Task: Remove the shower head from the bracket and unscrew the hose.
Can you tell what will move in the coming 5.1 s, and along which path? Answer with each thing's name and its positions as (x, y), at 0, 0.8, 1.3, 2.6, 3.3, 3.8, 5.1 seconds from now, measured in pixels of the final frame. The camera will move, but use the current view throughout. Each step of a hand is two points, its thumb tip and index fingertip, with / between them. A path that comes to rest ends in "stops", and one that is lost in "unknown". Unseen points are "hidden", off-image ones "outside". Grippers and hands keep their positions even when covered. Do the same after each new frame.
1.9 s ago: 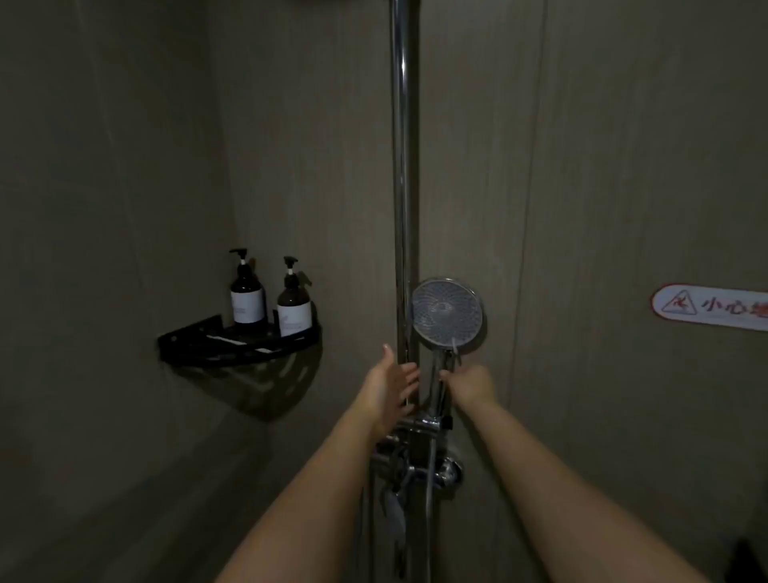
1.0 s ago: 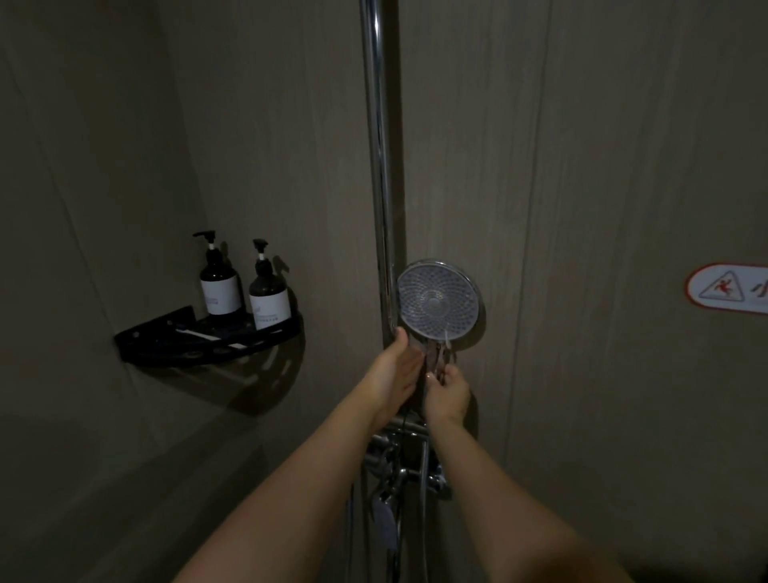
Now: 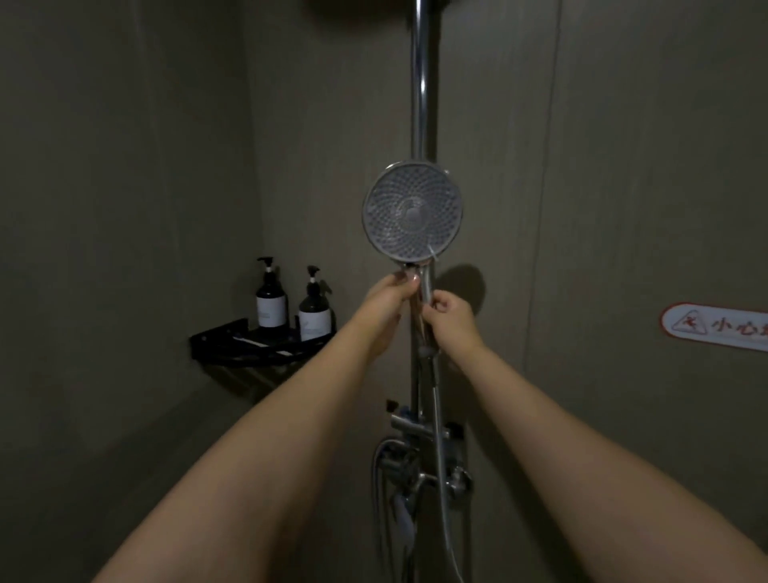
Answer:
chrome handheld shower head: (413, 228) (140, 256) (155, 264) (151, 254) (192, 245) (188, 248) (173, 257)
flexible metal shower hose: (443, 493) (299, 550) (370, 572) (337, 542) (336, 553) (345, 556) (342, 559)
left hand: (416, 285)/(423, 282) (221, 294)/(236, 302) (230, 296)/(231, 312) (223, 291)/(226, 302) (254, 284)/(257, 301) (250, 285)/(254, 306) (240, 291)/(241, 304)
right hand: (419, 307)/(413, 308) (238, 417)/(244, 412) (260, 403)/(264, 404) (281, 399)/(270, 407) (307, 399)/(285, 419) (303, 394)/(281, 408) (302, 390)/(278, 405)

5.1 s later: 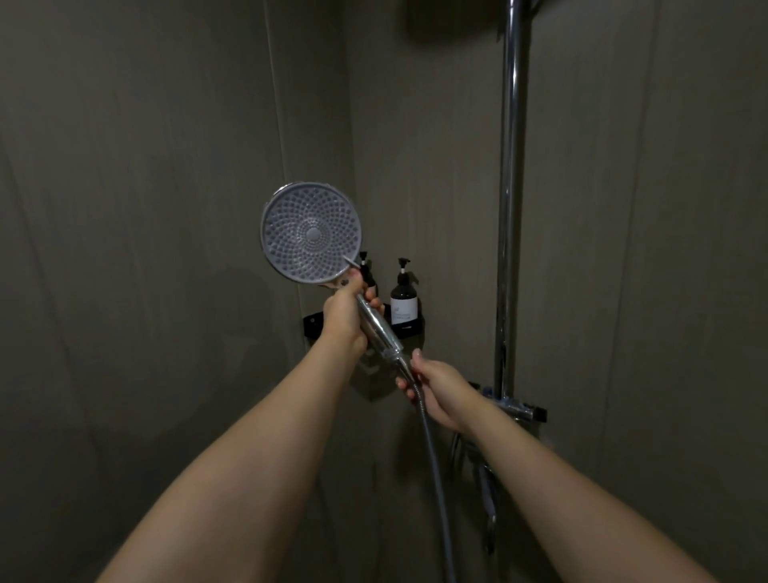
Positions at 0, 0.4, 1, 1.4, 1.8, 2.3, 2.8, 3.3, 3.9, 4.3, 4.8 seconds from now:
chrome handheld shower head: (319, 246) (319, 247) (317, 248) (314, 250) (311, 250) (308, 251) (317, 252) (320, 250) (327, 255) stops
flexible metal shower hose: (440, 499) (435, 501) (425, 506) (431, 511) (427, 515) (428, 522) (436, 526) (437, 527) (455, 534) (474, 544) (455, 505)
left hand: (361, 273)/(364, 283) (359, 275)/(364, 288) (358, 276)/(362, 287) (352, 279)/(357, 292) (353, 277)/(360, 291) (350, 281)/(357, 295) (358, 280)/(364, 294) (361, 278)/(367, 293) (368, 285)/(376, 297) (374, 289)/(380, 301) (372, 287)/(377, 303)
right hand: (408, 355)/(390, 366) (399, 364)/(387, 374) (397, 367)/(384, 374) (389, 376)/(377, 382) (387, 374)/(380, 381) (388, 376)/(384, 388) (389, 382)/(392, 385) (409, 380)/(399, 398) (434, 368)/(425, 389) (448, 354)/(444, 385) (434, 308)/(430, 301)

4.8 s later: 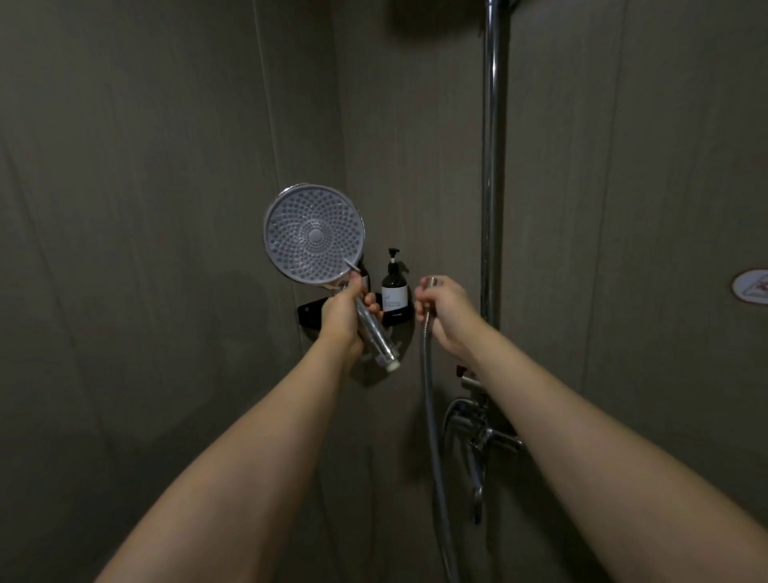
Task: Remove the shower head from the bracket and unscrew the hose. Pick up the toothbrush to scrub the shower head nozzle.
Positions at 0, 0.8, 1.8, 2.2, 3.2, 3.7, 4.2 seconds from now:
chrome handheld shower head: (320, 248) (337, 254) (399, 268) (408, 277) (410, 283) (414, 288) (400, 287)
flexible metal shower hose: (436, 469) (484, 490) (525, 521) (518, 517) (510, 518) (503, 538) (503, 522)
left hand: (360, 274)/(364, 289) (370, 284)/(375, 299) (426, 294)/(429, 305) (433, 302)/(437, 311) (431, 308)/(433, 317) (437, 312)/(441, 319) (423, 311)/(426, 319)
right hand: (417, 293)/(413, 286) (462, 304)/(461, 299) (521, 365)/(526, 351) (520, 369)/(520, 359) (508, 385)/(513, 381) (516, 377)/(516, 378) (489, 376)/(489, 372)

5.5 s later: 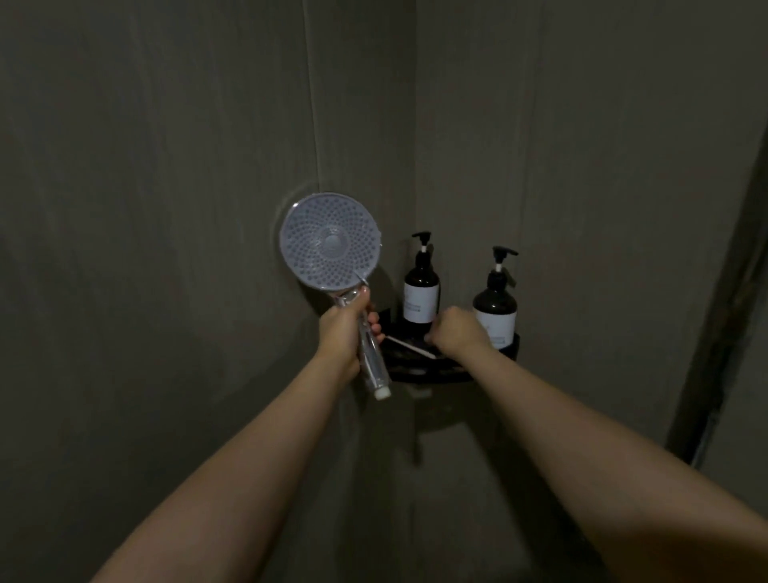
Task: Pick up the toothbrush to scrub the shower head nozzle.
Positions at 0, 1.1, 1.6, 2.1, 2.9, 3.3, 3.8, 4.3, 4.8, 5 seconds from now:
chrome handheld shower head: (335, 256) (461, 396) (584, 569) outside outside outside outside outside outside outside
white toothbrush: (412, 347) (511, 363) outside (695, 508) outside outside outside outside outside outside
left hand: (369, 289)/(371, 305) (476, 456)/(471, 479) outside outside outside outside outside outside outside outside
right hand: (428, 335)/(438, 344) (514, 374)/(515, 411) outside (709, 510)/(685, 524) outside outside outside outside outside outside

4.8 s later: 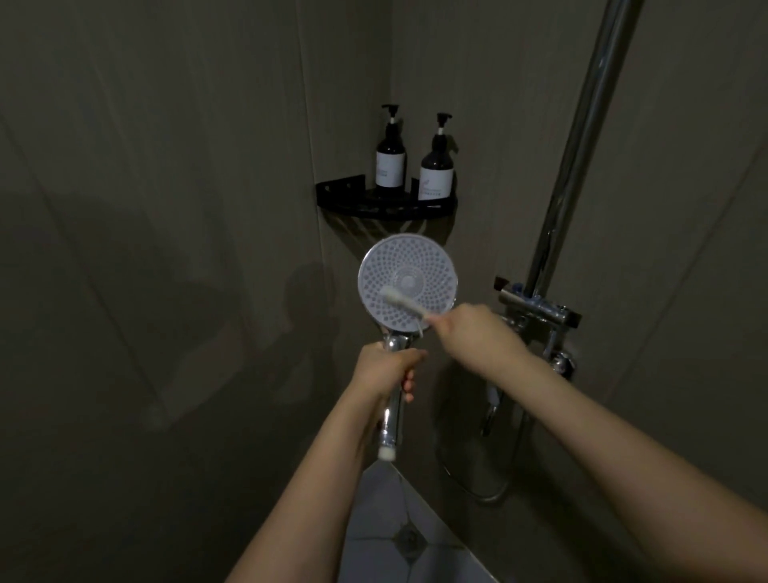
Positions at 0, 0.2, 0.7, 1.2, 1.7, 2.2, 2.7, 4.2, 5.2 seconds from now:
white toothbrush: (413, 308) (405, 308) (412, 327) (430, 296) (454, 267) (489, 272) (421, 333) (406, 280) (395, 295)
left hand: (426, 353)/(419, 359) (430, 350)/(421, 355) (425, 352)/(415, 357) (424, 354)/(412, 358) (423, 357)/(409, 365) (416, 350)/(411, 345) (424, 352)/(414, 356) (422, 359)/(408, 367) (429, 362)/(417, 370)
right hand: (433, 296)/(437, 323) (437, 290)/(439, 318) (437, 322)/(448, 356) (448, 306)/(460, 339) (461, 279)/(470, 315) (499, 284)/(506, 311) (440, 324)/(458, 360) (405, 281)/(425, 309) (414, 273)/(431, 313)

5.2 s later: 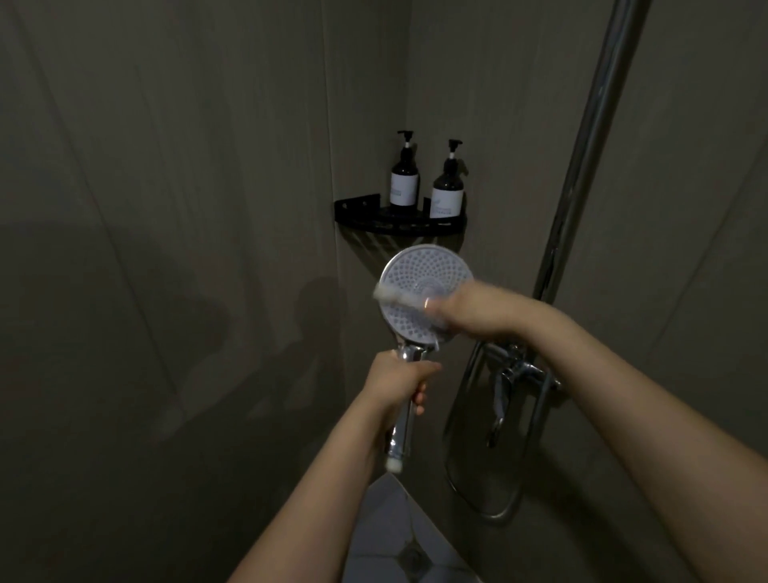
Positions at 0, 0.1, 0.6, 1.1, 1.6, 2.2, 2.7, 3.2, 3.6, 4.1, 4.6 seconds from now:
chrome handheld shower head: (424, 307) (419, 307) (412, 313) (393, 286) (392, 274) (370, 269) (366, 271) (355, 269) (374, 276) (373, 270) (381, 278)
white toothbrush: (408, 301) (416, 270) (466, 243) (416, 324) (429, 367) (424, 412) (414, 385) (430, 370) (409, 329) (427, 419) (467, 368)
left hand: (438, 365)/(426, 371) (436, 364)/(424, 371) (426, 370)/(415, 375) (350, 308)/(420, 338) (357, 298)/(419, 323) (358, 298)/(400, 321) (355, 301)/(395, 325) (343, 298)/(386, 321) (338, 302)/(403, 323) (338, 296)/(404, 320) (359, 300)/(408, 329)
right hand: (426, 281)/(441, 318) (427, 277)/(441, 313) (466, 254)/(471, 287) (430, 321)/(469, 345) (438, 361)/(476, 379) (437, 402)/(481, 409) (426, 383)/(467, 400) (444, 369)/(489, 382) (418, 333)/(452, 361) (439, 409)/(477, 416) (474, 367)/(514, 388)

